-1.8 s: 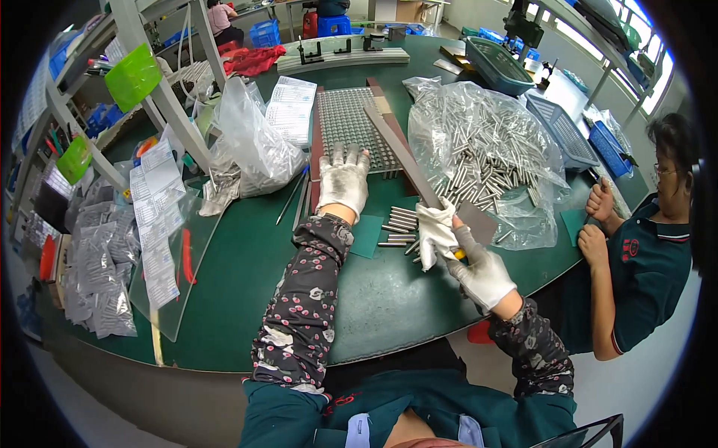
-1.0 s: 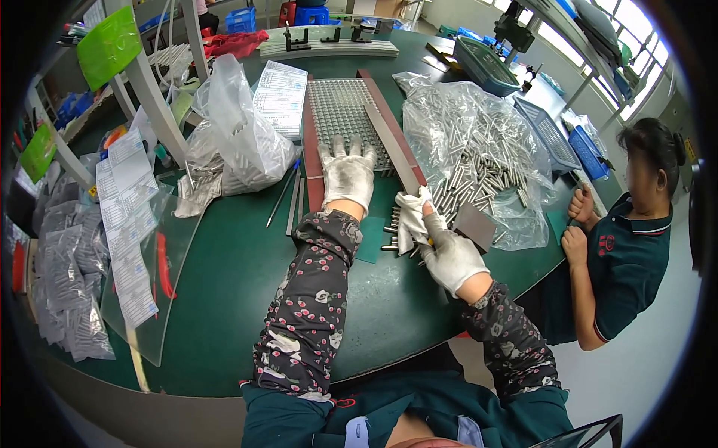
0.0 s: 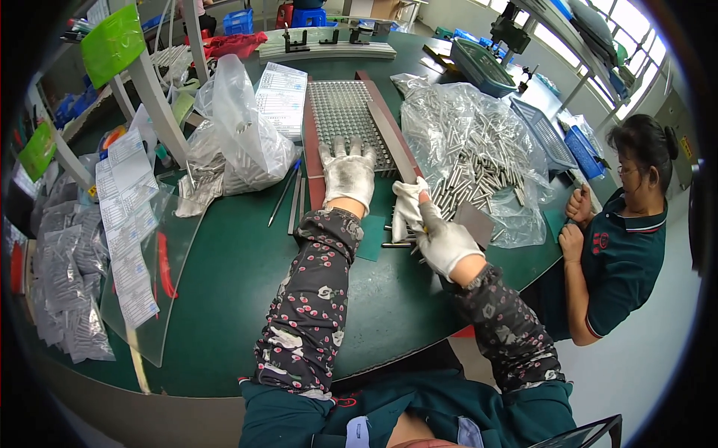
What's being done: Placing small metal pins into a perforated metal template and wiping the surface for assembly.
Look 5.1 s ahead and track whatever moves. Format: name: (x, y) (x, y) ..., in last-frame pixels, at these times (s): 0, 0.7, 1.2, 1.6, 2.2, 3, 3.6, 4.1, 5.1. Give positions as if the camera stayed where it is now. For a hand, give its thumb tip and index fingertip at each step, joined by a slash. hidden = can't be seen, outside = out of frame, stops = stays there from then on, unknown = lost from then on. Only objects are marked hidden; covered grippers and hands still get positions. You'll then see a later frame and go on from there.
large flat file with cloth-wrapped green handle: (408, 177) (420, 190) (426, 198) (416, 185) (412, 186) (406, 179) (406, 160) (417, 196) (417, 194)
right hand: (424, 238)/(429, 197) (433, 252)/(441, 213) (442, 266)/(451, 222) (430, 247)/(435, 204) (432, 247)/(435, 203) (428, 245)/(431, 202) (423, 227)/(426, 187) (432, 256)/(439, 212) (433, 255)/(439, 210)

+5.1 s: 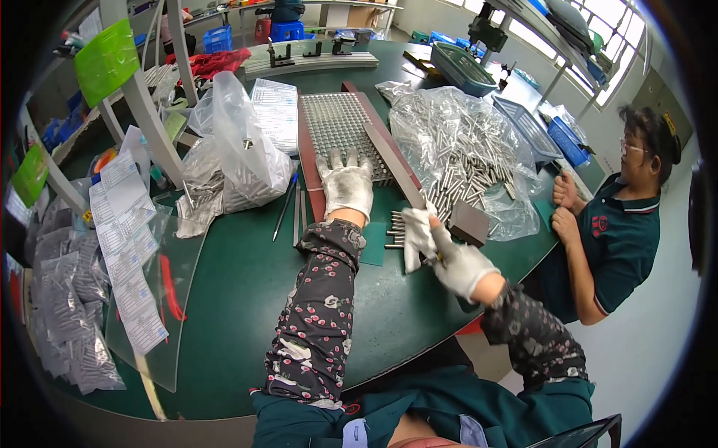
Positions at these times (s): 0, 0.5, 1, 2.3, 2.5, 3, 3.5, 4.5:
large flat file with cloth-wrapped green handle: (413, 197) (398, 180) (411, 193) (440, 215) (433, 227) (431, 223) (432, 221) (437, 240)
left hand: (359, 179)/(361, 163) (358, 182)/(360, 164) (354, 189)/(357, 164) (342, 245)/(342, 201) (309, 330)/(308, 309) (305, 342)/(306, 326) (302, 356)/(301, 336) (353, 206)/(345, 168)
right hand: (435, 255)/(436, 211) (425, 243)/(422, 201) (435, 249)/(430, 207) (451, 272)/(449, 233) (449, 275)/(446, 234) (452, 285)/(444, 242) (452, 298)/(445, 254) (447, 336)/(453, 292)

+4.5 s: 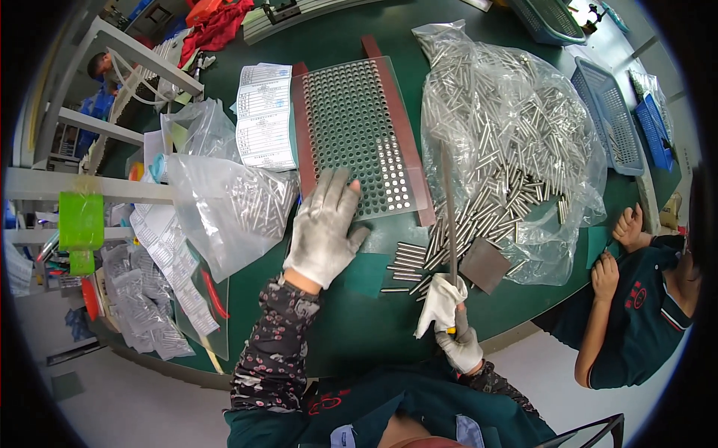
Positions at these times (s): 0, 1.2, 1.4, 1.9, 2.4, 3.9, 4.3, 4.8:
large flat file with cloth-wrapped green handle: (453, 255) (419, 237) (416, 221) (413, 242) (409, 193) (499, 138) stops
small green square pad: (367, 273) (367, 273) (367, 273) (367, 273) (367, 273) (363, 275) (391, 274) (415, 277)
brown square block: (485, 265) (485, 265) (485, 265) (485, 265) (485, 265) (485, 265) (485, 265) (510, 268)
bunch of loose metal pins: (407, 267) (407, 267) (407, 267) (407, 267) (407, 267) (432, 272) (447, 238) (482, 225)
left hand: (362, 229)/(353, 188) (380, 191)/(373, 152) unknown
right hand: (438, 339)/(459, 300) (427, 317)/(443, 278) (427, 302)/(440, 261) (422, 312)/(438, 272) (421, 283)/(437, 240) (367, 285)/(379, 243) (400, 268)/(408, 239) (432, 260)/(437, 236)

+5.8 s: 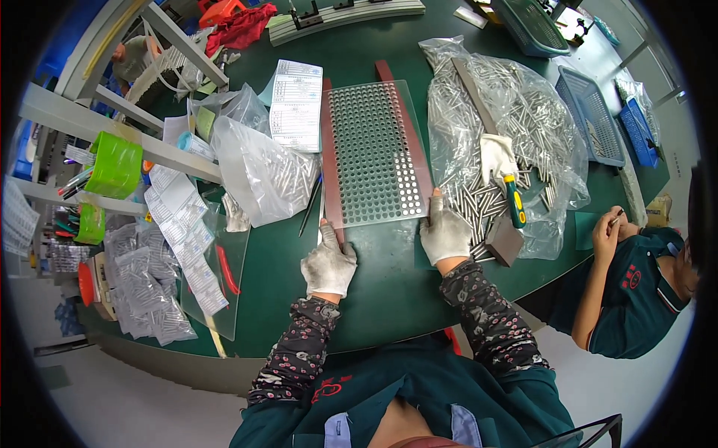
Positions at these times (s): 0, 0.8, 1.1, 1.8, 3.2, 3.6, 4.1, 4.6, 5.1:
perforated template plate: (374, 151) (376, 196) stops
reddish-brown support bar: (330, 168) (332, 214) (332, 214) (329, 211) (336, 212) (333, 220) stops
reddish-brown support bar: (414, 146) (419, 185) (418, 186) (418, 186) (417, 179) (299, 132) stops
small green square pad: (424, 253) (424, 253) (424, 253) (467, 284) stops
small plastic bag of metal pins: (263, 172) (263, 172) (263, 172) (263, 172) (263, 172) (265, 172) (256, 135) stops
blue ballpoint pen: (311, 204) (311, 204) (311, 204) (311, 204) (311, 204) (311, 204) (311, 204) (316, 172) (258, 232)
left hand: (342, 245)/(318, 219) (350, 299)/(322, 270) (353, 302)/(321, 268) (353, 300)/(321, 267) (347, 273)/(328, 253) (314, 224)/(313, 208) (302, 177)/(302, 176) (314, 182)/(314, 180) (279, 235)/(266, 236)
right hand: (427, 220)/(439, 190) (434, 282)/(458, 247) (440, 311)/(465, 278) (463, 305)/(477, 273) (438, 226)/(439, 204) (440, 225)/(446, 195) (391, 186)/(385, 157) (357, 142)/(353, 128) (333, 124)/(333, 113)

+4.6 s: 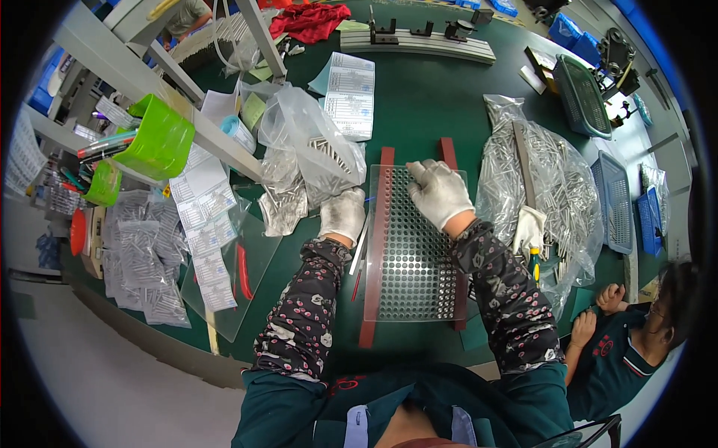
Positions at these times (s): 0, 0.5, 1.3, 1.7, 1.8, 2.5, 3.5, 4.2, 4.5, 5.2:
perforated template plate: (418, 240) (418, 240) (418, 240) (418, 240) (418, 240) (417, 242) (416, 243) (416, 245) (416, 255) (423, 262)
reddish-brown support bar: (459, 263) (459, 263) (459, 263) (459, 263) (459, 263) (454, 239) (457, 248) (458, 246) (458, 250) (466, 259)
blue ballpoint pen: (368, 200) (295, 244) (297, 267) stops
thin flat silver file: (359, 248) (359, 248) (326, 238) stops
red-handled needle file: (359, 278) (359, 278) (331, 247) (328, 260) stops
left hand: (355, 204)/(355, 202) (309, 249)/(295, 246) (332, 262)/(317, 246) (382, 297)/(357, 266) (384, 297)/(357, 264) (448, 142)/(444, 124) (352, 278)/(348, 264) (362, 298)/(360, 277) (362, 306)/(360, 287) (366, 340)/(350, 314)
right hand: (416, 183)/(414, 168) (391, 154)/(391, 142) (382, 160)/(381, 152) (476, 197)/(482, 185) (478, 246)/(485, 235) (441, 337)/(465, 318) (467, 309)/(475, 294) (462, 310)/(463, 305) (462, 318)/(462, 314) (483, 330)/(485, 320)

